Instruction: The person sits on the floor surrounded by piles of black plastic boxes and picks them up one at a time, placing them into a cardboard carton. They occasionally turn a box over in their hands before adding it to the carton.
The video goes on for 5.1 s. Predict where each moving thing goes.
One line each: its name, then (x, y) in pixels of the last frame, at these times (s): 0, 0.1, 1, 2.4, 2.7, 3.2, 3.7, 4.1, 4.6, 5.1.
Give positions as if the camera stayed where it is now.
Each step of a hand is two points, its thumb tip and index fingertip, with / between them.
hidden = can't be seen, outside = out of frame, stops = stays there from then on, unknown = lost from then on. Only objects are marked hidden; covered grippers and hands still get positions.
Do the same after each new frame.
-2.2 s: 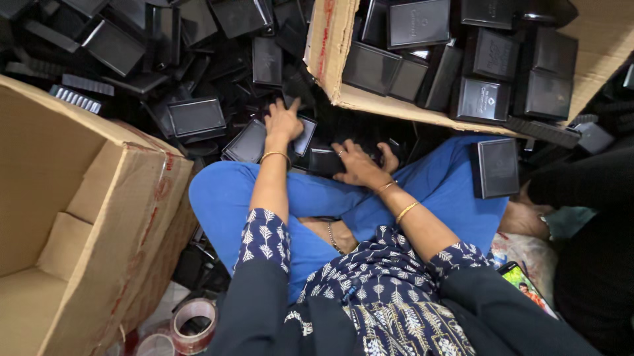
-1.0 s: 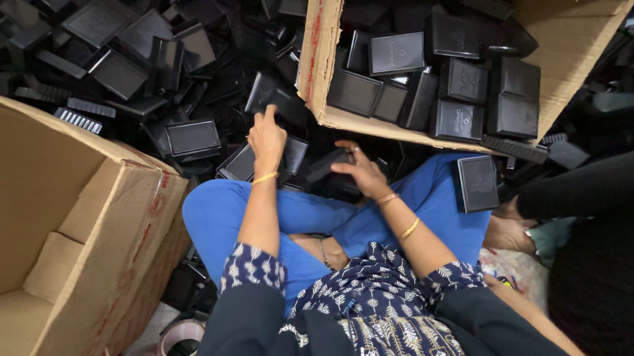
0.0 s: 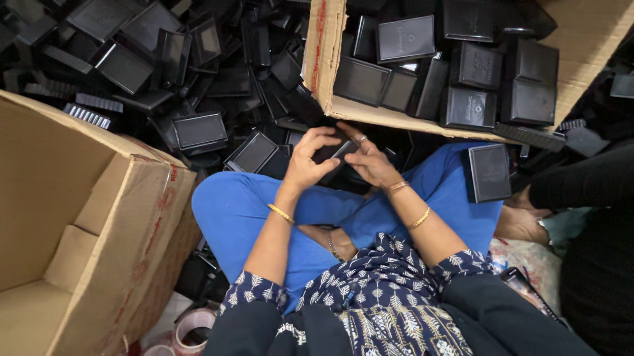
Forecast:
black plastic box lid: (339, 151) (338, 153) (480, 26) (466, 21) stops
black plastic box lid: hidden hidden (323, 156) (331, 146) (334, 144) (328, 137) (327, 142) (329, 137) (339, 142) (340, 136)
left hand: (337, 162)/(336, 142) (340, 164)/(339, 143) (288, 124)/(288, 121) (306, 154)/(296, 117) (303, 146)/(287, 106) (303, 144)/(288, 105) (332, 159)/(314, 111) (337, 149)/(319, 115) (343, 155)/(332, 124) (342, 146)/(330, 122)
right hand: (347, 159)/(341, 126) (349, 157)/(344, 125) (439, 82)/(465, 63) (329, 167)/(341, 152) (326, 166)/(349, 156) (340, 157)/(348, 130) (340, 152)/(337, 119) (341, 149)/(341, 114) (349, 133)/(353, 107) (361, 116)/(351, 105)

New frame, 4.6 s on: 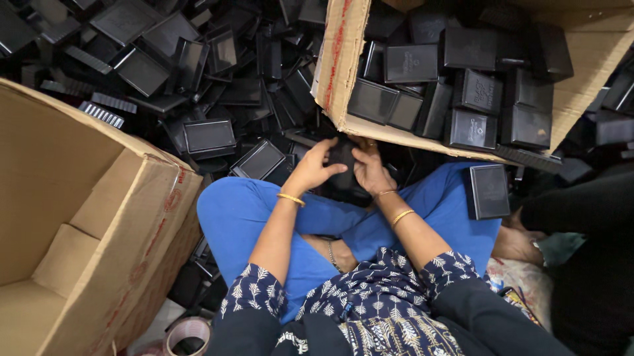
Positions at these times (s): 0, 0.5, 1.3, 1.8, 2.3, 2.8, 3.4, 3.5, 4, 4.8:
left hand: (345, 169)/(335, 138) (345, 160)/(334, 136) (330, 148)/(300, 158) (335, 150)/(311, 156) (341, 168)/(328, 151) (339, 167)/(332, 152) (349, 170)/(332, 131) (344, 167)/(327, 128) (345, 171)/(335, 145) (340, 182)/(323, 151)
right hand: (352, 147)/(357, 123) (364, 131)/(355, 121) (336, 153)/(339, 132) (341, 148)/(346, 130) (336, 164)/(336, 136) (336, 162)/(338, 132) (352, 144)/(335, 140) (349, 155)/(343, 129) (345, 160)/(342, 144) (339, 171)/(336, 137)

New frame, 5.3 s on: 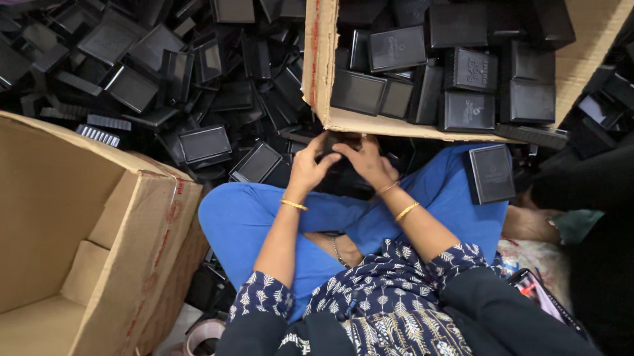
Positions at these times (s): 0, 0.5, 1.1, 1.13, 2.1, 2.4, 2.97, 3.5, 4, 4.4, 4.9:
black plastic box lid: (335, 146) (336, 144) (353, 135) (377, 95) (456, 29) stops
black ribbed plastic box base: hidden hidden hidden hidden hidden (315, 145) (260, 140) (278, 148) (317, 158) (308, 149) (337, 162)
left hand: (340, 159)/(326, 133) (334, 150)/(326, 139) (246, 127)/(257, 128) (252, 127)/(260, 128) (312, 146)/(307, 137) (306, 135)/(303, 131) (243, 131)/(251, 109) (247, 129)/(270, 126) (323, 135)/(329, 131) (310, 128)/(311, 126) (340, 140)/(338, 133)
right hand: (336, 147)/(345, 129) (342, 151)/(341, 137) (380, 147)/(391, 140) (396, 129)/(413, 119) (353, 174)/(344, 151) (354, 172)/(353, 148) (347, 167)/(347, 153) (340, 155)/(343, 149) (353, 129)/(339, 137) (334, 155)/(333, 133) (347, 138)/(338, 130)

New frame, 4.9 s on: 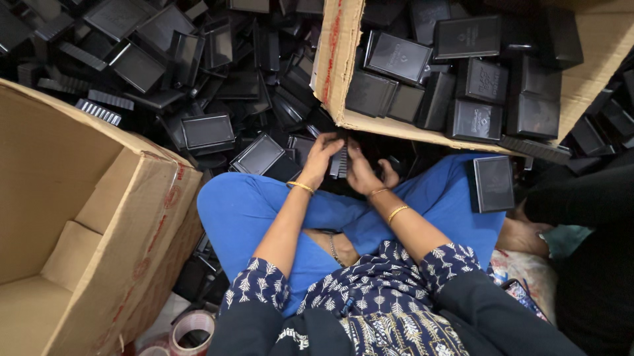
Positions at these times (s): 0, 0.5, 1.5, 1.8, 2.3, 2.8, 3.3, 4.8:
black ribbed plastic box base: (339, 160) (337, 160) (339, 147) (340, 142) (320, 147) (469, 37) stops
black plastic box lid: (346, 156) (342, 156) (341, 147) (341, 142) (322, 145) hidden hidden hidden
black plastic box: hidden hidden hidden hidden hidden hidden (360, 166) (338, 153)
left hand: (342, 140)/(340, 132) (342, 143)/(331, 131) (349, 152)/(337, 135) (336, 144)/(330, 128) (302, 149)/(304, 114) (286, 118)/(279, 116) (299, 162)/(293, 148) (331, 144)/(330, 135)
right hand: (348, 138)/(340, 130) (348, 138)/(340, 126) (353, 135)/(349, 120) (356, 128)/(341, 125) (338, 158)/(346, 141) (355, 171)/(354, 171) (353, 185)/(350, 172) (351, 141)/(347, 126)

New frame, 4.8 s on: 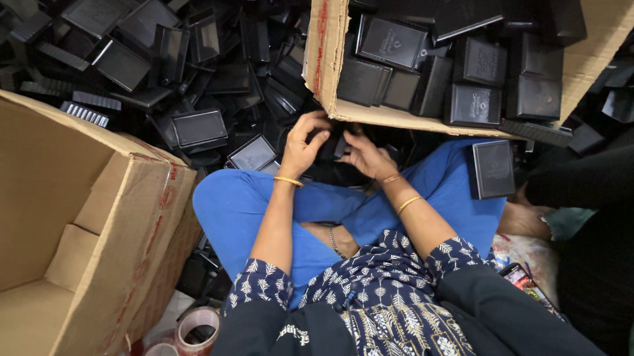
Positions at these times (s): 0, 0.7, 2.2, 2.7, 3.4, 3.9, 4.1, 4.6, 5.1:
black plastic box: (335, 143) (332, 142) (335, 139) (340, 137) (338, 133) (337, 134) (336, 134) (457, 0) (449, 19)
left hand: (327, 134)/(326, 126) (319, 136)/(323, 120) (328, 146)/(331, 126) (337, 149)/(337, 125) (333, 136)/(323, 119) (325, 140)/(320, 119) (324, 138)/(321, 120) (303, 128)/(284, 112) (298, 126)/(293, 118)
right hand: (347, 131)/(343, 115) (343, 139)/(337, 120) (342, 137)/(344, 123) (354, 133)/(351, 116) (350, 130)/(349, 114) (349, 129)/(352, 113) (345, 136)/(353, 121) (410, 96)/(459, 73) (349, 179)/(343, 168)

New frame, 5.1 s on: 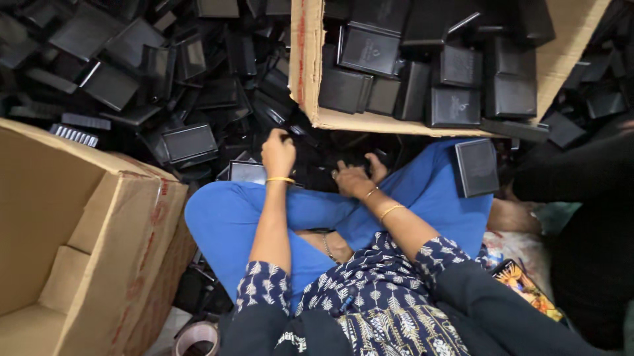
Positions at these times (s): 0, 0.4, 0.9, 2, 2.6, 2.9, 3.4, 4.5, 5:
black plastic box base: (287, 138) (266, 121) (260, 121) (306, 136) (324, 155) (329, 150) (331, 148) (330, 151) (318, 143)
black plastic box lid: hidden hidden (341, 160) (331, 148) (335, 164) (340, 158) (337, 153) (332, 152) (320, 144)
left hand: (289, 135)/(283, 128) (238, 121)/(245, 107) (211, 138)/(235, 119) (301, 139)/(302, 124) (322, 154)/(329, 143) (325, 156)/(324, 136) (330, 159)/(326, 136) (336, 159)/(327, 134) (308, 143)/(304, 135)
right hand: (343, 185)/(337, 174) (342, 166)/(338, 141) (340, 167)/(340, 159) (338, 135)/(335, 124) (339, 136)/(334, 121) (356, 122)/(338, 120) (346, 129)/(336, 134) (345, 131)/(333, 121) (330, 135)/(329, 135)

